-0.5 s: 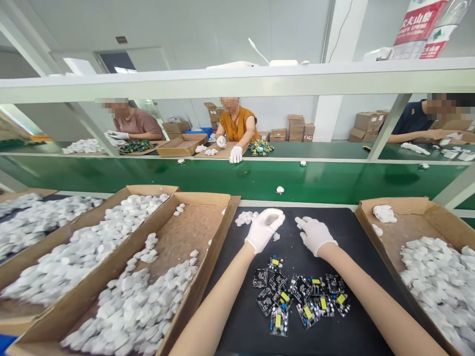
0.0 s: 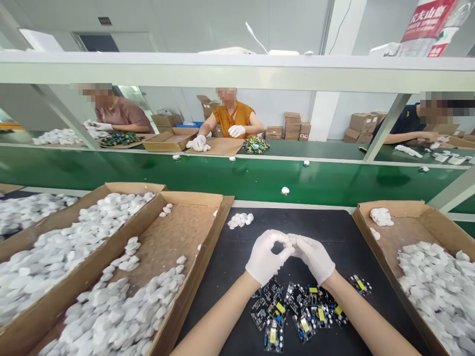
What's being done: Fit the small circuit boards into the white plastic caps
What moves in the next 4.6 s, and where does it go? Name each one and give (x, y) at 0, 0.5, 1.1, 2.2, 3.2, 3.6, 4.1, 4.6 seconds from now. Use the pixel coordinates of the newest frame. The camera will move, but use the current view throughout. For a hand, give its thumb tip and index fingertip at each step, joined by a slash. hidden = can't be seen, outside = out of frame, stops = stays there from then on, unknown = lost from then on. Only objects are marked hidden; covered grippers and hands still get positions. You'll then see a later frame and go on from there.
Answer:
white plastic cap: (292, 243) (308, 241) (306, 247) (303, 242) (302, 251) (302, 256) stops
small black circuit board: (295, 297) (295, 297) (288, 250) (289, 241) (295, 251) (295, 255) (292, 258) (293, 261)
left hand: (289, 247)/(288, 245) (298, 289)/(305, 262) (282, 251)/(290, 246) (287, 246)/(288, 230) (296, 258)/(296, 240) (298, 262)/(295, 251) (297, 258)/(296, 252) (298, 260)/(298, 258)
right hand: (294, 239)/(284, 240) (307, 232)/(302, 231) (304, 238)/(305, 239) (303, 242)/(299, 238) (299, 251)/(294, 248) (300, 252)/(292, 254) (294, 257)/(284, 243) (299, 252)/(298, 259)

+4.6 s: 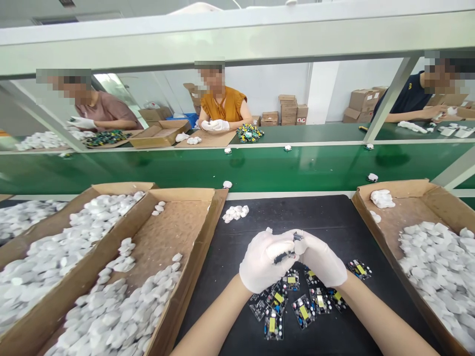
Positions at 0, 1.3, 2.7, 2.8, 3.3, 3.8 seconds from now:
white plastic cap: (298, 245) (296, 245) (290, 252) stops
left hand: (294, 250)/(294, 248) (297, 256)/(297, 234) (299, 260)/(294, 237) (298, 258)/(294, 236) (295, 254)/(299, 238) (295, 255)/(298, 236)
right hand: (294, 243)/(294, 249) (287, 245)/(283, 245) (289, 247)/(280, 260) (289, 245)/(280, 258) (284, 252)/(282, 259) (288, 243)/(279, 250)

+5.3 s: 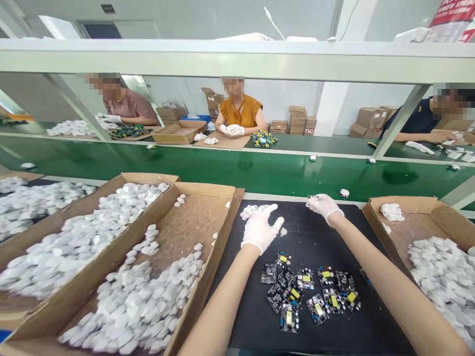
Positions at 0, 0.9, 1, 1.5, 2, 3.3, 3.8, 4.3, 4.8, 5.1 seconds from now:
white plastic cap: (312, 201) (337, 196) (337, 196) (337, 196) (337, 196) hidden hidden hidden hidden hidden
small black circuit board: (313, 199) (337, 195) (337, 195) (337, 195) (337, 195) hidden hidden hidden hidden hidden
white plastic cap: hidden hidden hidden hidden (268, 217) (309, 233) (308, 229) (310, 230) (305, 237) (306, 239)
small black circuit board: (284, 260) (284, 260) (284, 260) (284, 260) (284, 260) (284, 260) (284, 260) (285, 246) (293, 241) (294, 242)
left hand: (279, 220)/(278, 207) (289, 230)/(287, 210) (281, 220)/(275, 204) (262, 210)/(263, 210) (279, 214)/(277, 209) (297, 228)/(295, 226) (290, 257)/(292, 252) (285, 255)/(293, 245) (295, 248)/(298, 235) (299, 246)/(299, 235)
right hand: (306, 201)/(307, 203) (285, 231)/(282, 225) (295, 225)/(292, 220) (306, 233)/(301, 226) (303, 234)/(297, 229) (313, 228)/(309, 227) (312, 228)/(309, 223) (314, 224)/(309, 220) (303, 237)/(299, 227) (300, 246)/(293, 242)

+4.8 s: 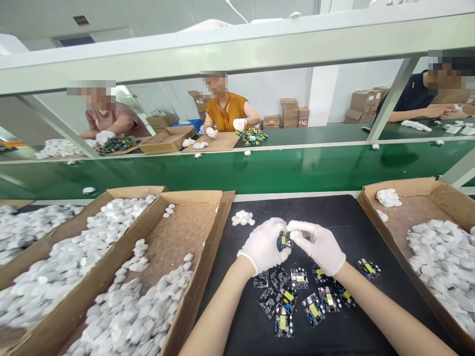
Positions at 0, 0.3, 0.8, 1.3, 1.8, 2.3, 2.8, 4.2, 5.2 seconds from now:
white plastic cap: (294, 235) (295, 237) (296, 242) (296, 246) (298, 251) (297, 253) hidden (297, 248) (294, 241)
small black circuit board: (284, 240) (283, 242) (287, 242) (289, 246) (292, 250) (294, 251) hidden (290, 250) (290, 242)
left hand: (286, 247)/(289, 233) (290, 245)/(289, 233) (299, 249)/(295, 227) (295, 243)/(299, 228) (298, 244)/(302, 232) (301, 246)/(303, 236) (303, 247)/(304, 241) (299, 246)/(305, 230) (302, 250)/(303, 225)
right hand: (292, 236)/(287, 225) (289, 245)/(281, 243) (291, 244)/(298, 248) (294, 237)/(287, 245) (297, 236)/(297, 252) (290, 248)/(287, 256) (296, 249)/(298, 258) (297, 238)/(286, 233) (294, 238)/(287, 238)

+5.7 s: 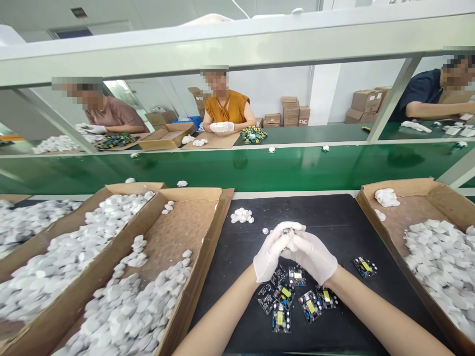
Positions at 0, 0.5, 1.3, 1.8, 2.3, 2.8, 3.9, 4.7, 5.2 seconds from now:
small black circuit board: (286, 233) (287, 237) (280, 240) (283, 246) (285, 243) (284, 243) (290, 239) (284, 242) (285, 243)
left hand: (291, 235)/(300, 229) (302, 246)/(296, 221) (293, 240)/(292, 227) (299, 248)/(300, 233) (302, 250)/(298, 228) (298, 246)/(296, 228) (298, 249)/(300, 227) (292, 242)/(295, 225) (292, 239)/(294, 225)
right hand: (291, 237)/(295, 246) (300, 227)/(292, 239) (296, 236)/(287, 240) (293, 238)/(288, 243) (294, 240)/(288, 249) (293, 237)/(287, 246) (288, 244)/(289, 241) (287, 237)/(282, 244) (290, 236)/(283, 237)

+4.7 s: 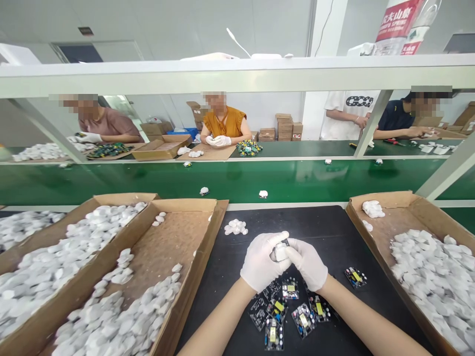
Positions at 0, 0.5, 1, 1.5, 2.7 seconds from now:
white plastic cap: (281, 252) (282, 254) (284, 254) (285, 254) (278, 206)
left hand: (285, 252)/(287, 235) (285, 250)/(287, 235) (287, 252)/(286, 237) (287, 253)/(287, 237) (247, 231)/(251, 222)
right hand: (280, 247)/(275, 255) (283, 247)/(276, 248) (280, 248)/(281, 254) (280, 249)/(279, 253) (276, 210)/(276, 208)

